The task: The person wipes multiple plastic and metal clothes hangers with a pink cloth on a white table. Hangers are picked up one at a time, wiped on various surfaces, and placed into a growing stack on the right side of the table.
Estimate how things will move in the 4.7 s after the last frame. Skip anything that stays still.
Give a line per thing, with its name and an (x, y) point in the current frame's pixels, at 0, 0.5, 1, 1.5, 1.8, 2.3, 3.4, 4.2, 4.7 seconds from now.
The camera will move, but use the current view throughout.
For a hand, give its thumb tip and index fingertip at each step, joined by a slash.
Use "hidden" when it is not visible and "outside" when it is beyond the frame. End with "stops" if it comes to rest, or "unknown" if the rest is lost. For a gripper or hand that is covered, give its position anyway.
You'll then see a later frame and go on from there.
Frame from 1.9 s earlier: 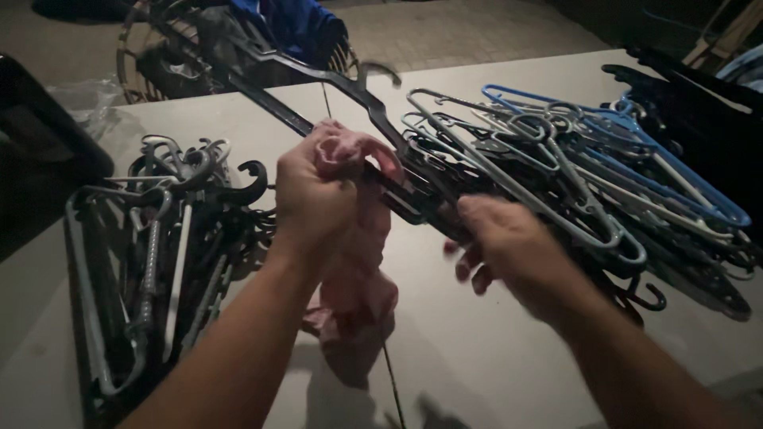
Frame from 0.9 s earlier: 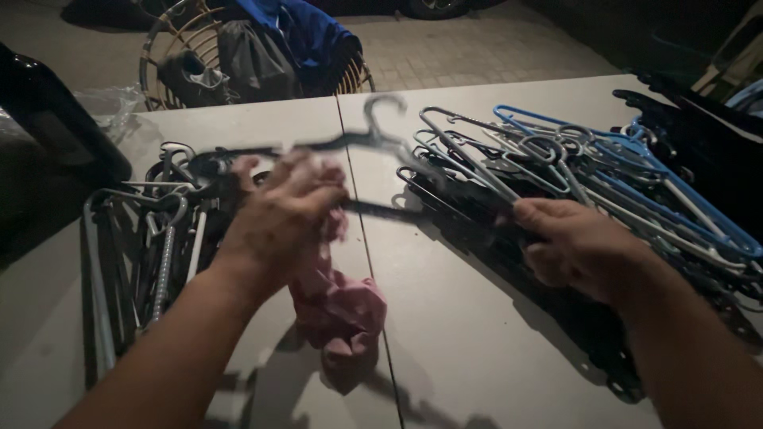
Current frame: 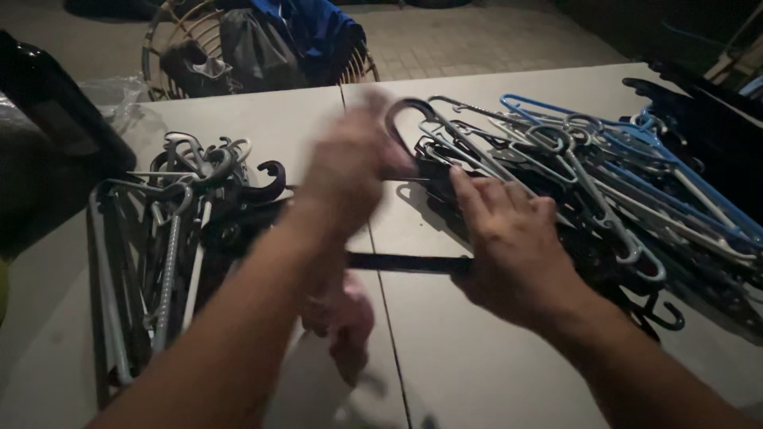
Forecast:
pink cloth: (343, 292) (354, 254) (343, 263) (353, 253) (314, 261) (302, 271) (404, 176) (353, 241) (388, 181)
black notched plastic hanger: (387, 214) (537, 175) (544, 189) (544, 189) (544, 189) (544, 189) hidden hidden hidden
gray hanger with looped neck: (137, 256) (137, 256) (137, 256) (137, 256) (128, 248) (90, 260) (331, 169) (229, 151) (305, 190)
left hand: (380, 152)/(394, 132) (370, 180)/(394, 148) (348, 193)/(363, 149) (274, 245)/(249, 176) (200, 260)/(173, 266) (140, 271)/(131, 288) (349, 267)/(352, 225) (271, 197)/(289, 199) (338, 272)/(339, 244)
right hand: (459, 278)/(460, 169) (507, 210)/(582, 165) (503, 200)/(570, 151) (360, 235)/(354, 223) (325, 240)/(320, 241) (317, 242)/(304, 246) (421, 115)/(406, 128) (364, 189)/(346, 191) (382, 145)/(377, 139)

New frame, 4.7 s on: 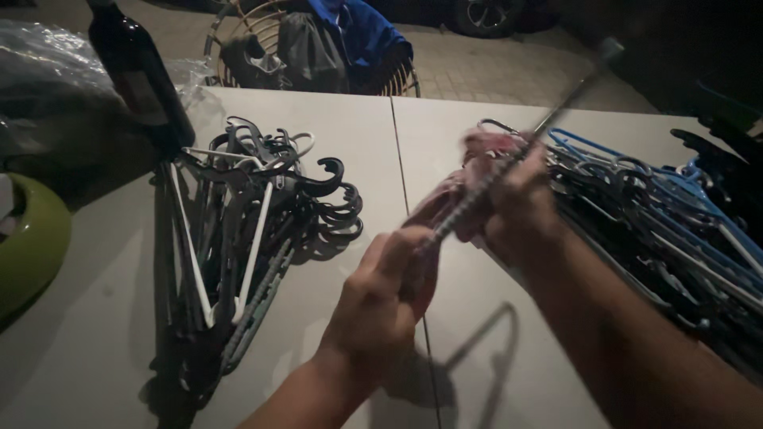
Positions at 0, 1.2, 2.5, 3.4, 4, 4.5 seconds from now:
pink cloth: (465, 191) (452, 246) (451, 246) (444, 241) (433, 195) (472, 202)
gray hanger with looped neck: (489, 179) (418, 213) (436, 219) (437, 211) (406, 212) (407, 219)
left hand: (426, 263)/(430, 238) (359, 278)/(380, 215) (411, 225)/(409, 194) (388, 240)/(397, 213) (370, 223)/(373, 224) (367, 238)/(386, 218)
right hand: (467, 157)/(462, 151) (552, 141)/(536, 145) (474, 151)/(454, 156) (469, 162)/(463, 125) (430, 106)/(410, 93) (462, 91)/(436, 109)

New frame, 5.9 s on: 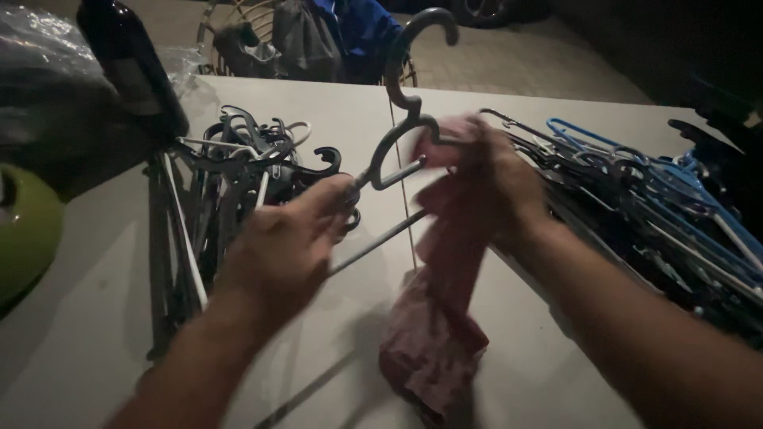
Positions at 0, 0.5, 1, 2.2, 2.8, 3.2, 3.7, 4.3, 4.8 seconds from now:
pink cloth: (444, 274) (441, 318) (445, 305) (445, 305) (445, 305) (505, 313) (496, 317) (382, 315) (418, 316)
gray hanger with looped neck: (393, 191) (355, 174) (476, 179) outside outside (662, 193) stops
black hanger with neck cutout: (217, 216) (217, 216) (217, 216) (217, 216) (217, 216) (217, 216) (217, 216) (180, 173) (377, 130)
left hand: (329, 219)/(347, 179) (294, 181)/(309, 141) (373, 181)/(389, 171) (588, 259)/(594, 236) (578, 253)/(602, 220) (417, 266)/(402, 259) (315, 201)/(289, 197) (216, 206)/(203, 221) (411, 246)/(389, 216)
right hand: (479, 136)/(449, 147) (447, 220)/(446, 198) (508, 249)/(539, 162) (707, 245)/outside (707, 244)/(737, 213) (613, 210)/(625, 168) (447, 210)/(432, 211) (395, 228)/(381, 178) (437, 156)/(421, 171)

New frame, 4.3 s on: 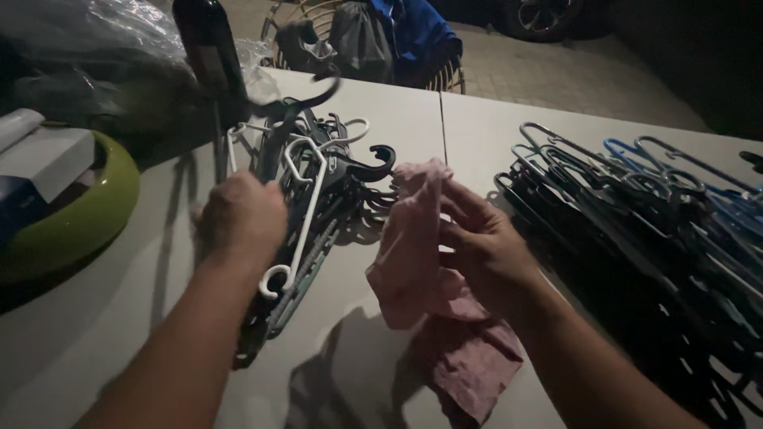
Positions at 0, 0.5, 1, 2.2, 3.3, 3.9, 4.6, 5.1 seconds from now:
pink cloth: (435, 286) (460, 297) (475, 307) (491, 286) (476, 320) (457, 326) (471, 300) (470, 298)
black hanger with neck cutout: (256, 149) (444, 125) (516, 139) (476, 144) (514, 156) (455, 121) (501, 149) (494, 164)
left hand: (273, 184)/(259, 196) (452, 239)/(435, 208) (466, 272)/(427, 200) (474, 242)/(430, 206) (448, 281)/(432, 233) (447, 183)/(459, 224) (426, 253)/(424, 282) (394, 255)/(392, 212)
right hand: (439, 221)/(429, 174) (485, 158)/(467, 171) (512, 190)/(494, 192) (541, 177)/(519, 186) (493, 210)/(471, 228) (465, 202)/(443, 218) (522, 179)/(505, 187) (558, 176)/(531, 183)

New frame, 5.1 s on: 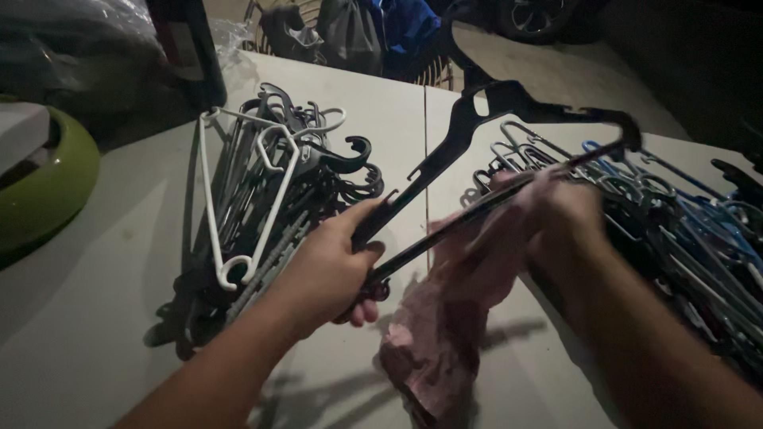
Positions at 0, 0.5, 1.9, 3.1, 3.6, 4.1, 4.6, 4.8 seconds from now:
pink cloth: (459, 292) (434, 311) (463, 302) (498, 278) (470, 305) (482, 278) (478, 290) (464, 286)
black hanger with neck cutout: (489, 161) (475, 167) (476, 182) (501, 164) (515, 161) (491, 136) (492, 154) (470, 151)
left hand: (385, 246)/(385, 203) (392, 200)/(397, 177) (400, 226)/(408, 192) (377, 228)/(387, 190) (410, 219)/(406, 187) (384, 199)/(387, 171) (402, 216)/(403, 187) (377, 204)/(379, 182)
right hand: (550, 175)/(524, 182) (442, 226)/(429, 242) (502, 139)/(504, 142) (583, 142)/(582, 136) (492, 167)/(484, 165) (558, 148)/(556, 147) (521, 183)/(531, 174) (511, 184)/(519, 169)

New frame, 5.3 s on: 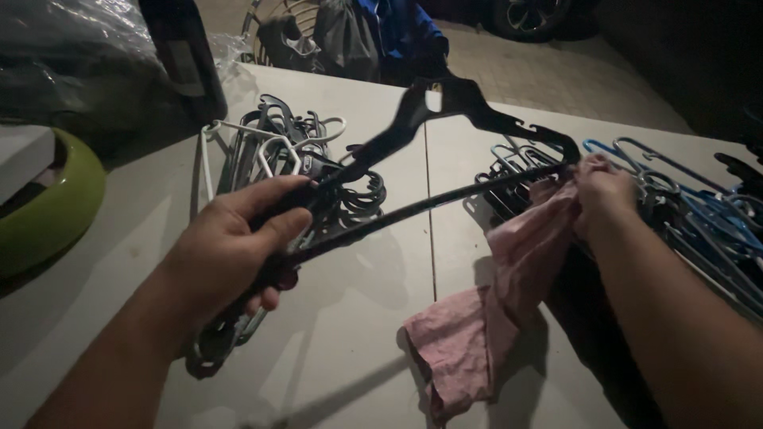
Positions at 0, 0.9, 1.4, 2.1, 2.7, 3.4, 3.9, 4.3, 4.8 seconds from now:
pink cloth: (501, 286) (483, 285) (444, 292) (436, 330) (422, 302) (480, 334) (439, 269) (437, 238) (457, 275)
black hanger with neck cutout: (429, 155) (466, 149) (477, 137) (475, 149) (522, 110) (497, 156) (516, 173) (529, 201) (520, 235)
left hand: (309, 210)/(315, 189) (368, 211)/(365, 182) (396, 201)/(392, 175) (398, 223)/(425, 158) (382, 197)/(392, 175) (549, 240)/(543, 233) (440, 147)/(437, 138) (441, 126)/(433, 134) (517, 198)/(526, 193)
right hand: (597, 166)/(574, 166) (549, 183)/(533, 209) (482, 176)/(472, 163) (479, 172)/(451, 201) (580, 144)/(570, 122) (598, 216)/(579, 200) (606, 254)/(608, 240) (595, 303)/(630, 238) (582, 315)/(602, 237)

